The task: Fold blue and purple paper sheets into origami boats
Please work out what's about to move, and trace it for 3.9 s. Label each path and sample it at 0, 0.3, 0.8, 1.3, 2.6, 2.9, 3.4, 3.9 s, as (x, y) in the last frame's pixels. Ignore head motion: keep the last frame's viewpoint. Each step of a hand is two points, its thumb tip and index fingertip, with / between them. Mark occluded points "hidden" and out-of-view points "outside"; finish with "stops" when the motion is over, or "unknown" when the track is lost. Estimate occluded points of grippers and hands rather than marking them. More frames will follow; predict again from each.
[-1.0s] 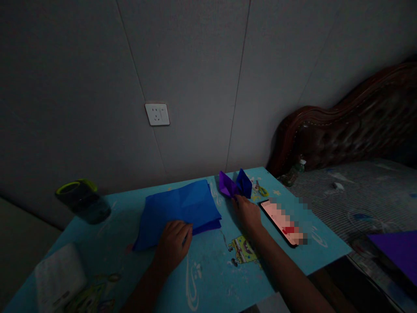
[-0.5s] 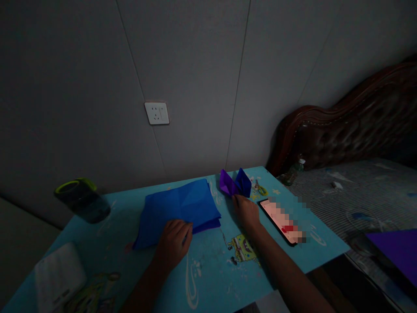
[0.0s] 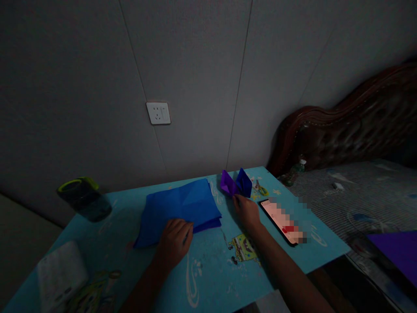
purple paper boat: (227, 184) (228, 184) (227, 184) (218, 186) (215, 200) (218, 191) (231, 185) (228, 184)
left hand: (192, 228)/(195, 226) (191, 228)/(195, 227) (191, 228)/(195, 226) (202, 215)/(201, 202) (208, 185)/(212, 195) (208, 185)/(218, 187) (208, 205)/(213, 206) (185, 225)/(187, 226)
right hand: (235, 199)/(234, 196) (235, 198)/(235, 195) (235, 199)/(234, 196) (227, 209)/(224, 204) (221, 223)/(219, 209) (226, 213)/(222, 206) (235, 203)/(233, 196) (234, 201)/(234, 196)

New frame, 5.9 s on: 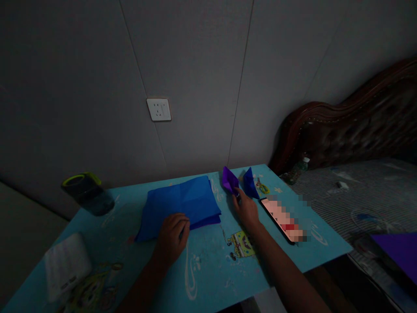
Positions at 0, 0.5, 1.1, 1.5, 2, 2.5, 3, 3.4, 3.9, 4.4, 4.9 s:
left hand: (188, 224)/(191, 225) (188, 224)/(191, 226) (188, 224)/(191, 225) (188, 224)/(191, 225) (188, 224)/(191, 225) (188, 224)/(191, 225) (188, 224)/(191, 226) (186, 223)/(190, 224) (165, 214)/(168, 212) (151, 214)/(147, 208) (155, 210)/(146, 202)
right hand: (234, 196)/(235, 189) (232, 198)/(233, 189) (254, 197)/(257, 197) (251, 197)/(252, 194) (248, 197)/(248, 188) (235, 201)/(233, 193) (240, 204)/(237, 200) (240, 205)/(236, 197) (239, 202)/(234, 194) (214, 205)/(216, 202) (210, 209)/(218, 198)

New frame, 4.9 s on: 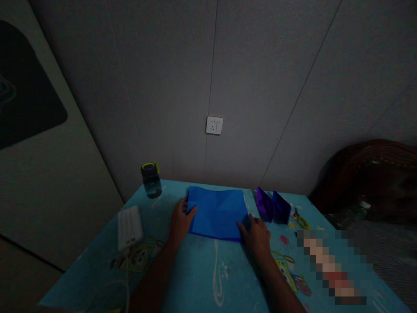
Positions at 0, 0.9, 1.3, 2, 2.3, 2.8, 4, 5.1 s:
light blue paper sheet: (218, 213) (219, 216) (227, 231) (227, 227) (223, 218) (226, 218) (213, 277) (226, 286)
left hand: (195, 207)/(188, 198) (212, 220)/(213, 215) (216, 224)/(217, 218) (211, 217)/(211, 215) (215, 219)/(213, 214) (210, 216)/(211, 210) (202, 255)/(201, 238) outside/(226, 284)
right hand: (241, 223)/(249, 215) (221, 244)/(213, 227) (242, 221)/(242, 211) (242, 222)/(240, 214) (242, 223)/(243, 213) (249, 220)/(251, 207) (230, 300)/(223, 265) outside/(232, 290)

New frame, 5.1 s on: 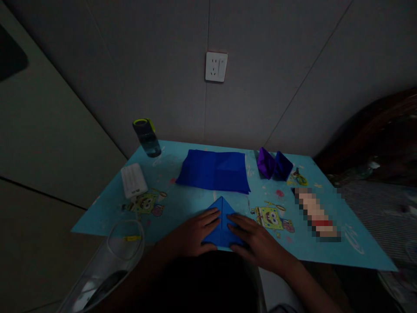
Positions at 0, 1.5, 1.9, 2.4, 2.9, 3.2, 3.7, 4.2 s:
light blue paper sheet: (222, 224) (226, 224) (227, 223) (223, 208) (215, 218) (218, 216) (225, 215) (227, 213)
left hand: (215, 252)/(222, 223) (222, 232)/(227, 221) (217, 228)/(228, 221) (212, 216)/(222, 207) (218, 236)/(223, 236) (219, 249)/(224, 235) (209, 228)/(215, 222) (211, 220)/(216, 217)
right hand: (234, 248)/(227, 227) (236, 237)/(229, 226) (245, 234)/(240, 220) (239, 254)/(245, 218) (228, 244)/(217, 223) (232, 244)/(221, 226) (256, 235)/(249, 228) (253, 218)/(254, 213)

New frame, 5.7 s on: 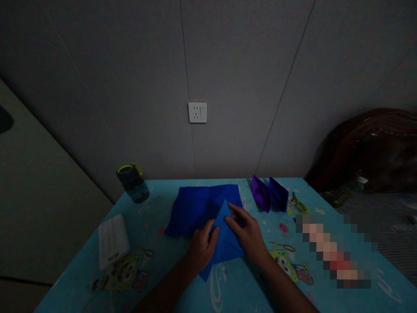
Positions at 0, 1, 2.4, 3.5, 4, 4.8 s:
light blue paper sheet: (225, 239) (224, 243) (223, 253) (219, 257) stops
left hand: (218, 229)/(223, 224) (220, 228)/(220, 236) (222, 234)/(227, 243) (215, 227)/(218, 238) (223, 235)/(220, 248) (222, 233)/(221, 246)
right hand: (226, 218)/(227, 205) (230, 219)/(231, 212) (232, 224)/(224, 212) (230, 220)/(229, 216) (225, 229)/(226, 233) (230, 218)/(227, 213)

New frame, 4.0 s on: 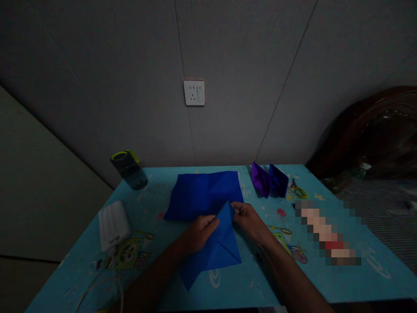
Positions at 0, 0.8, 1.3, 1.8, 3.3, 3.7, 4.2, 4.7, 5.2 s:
light blue paper sheet: (218, 242) (220, 240) (219, 241) (225, 238) (215, 197) (222, 197) (220, 192) (219, 190) (218, 194)
left hand: (221, 220)/(218, 232) (220, 218)/(219, 230) (220, 217)/(217, 230) (224, 226)/(215, 239) (199, 206)/(197, 203) (205, 217)/(200, 213) (196, 201)/(192, 205) (196, 202)/(191, 204) (194, 201)/(192, 200)
right hand: (223, 215)/(224, 218) (229, 204)/(225, 199) (221, 209)/(215, 211) (229, 203)/(231, 218) (234, 202)/(237, 196) (240, 197)/(241, 188) (249, 194)/(253, 183) (245, 195)/(246, 186) (241, 197)/(242, 190)

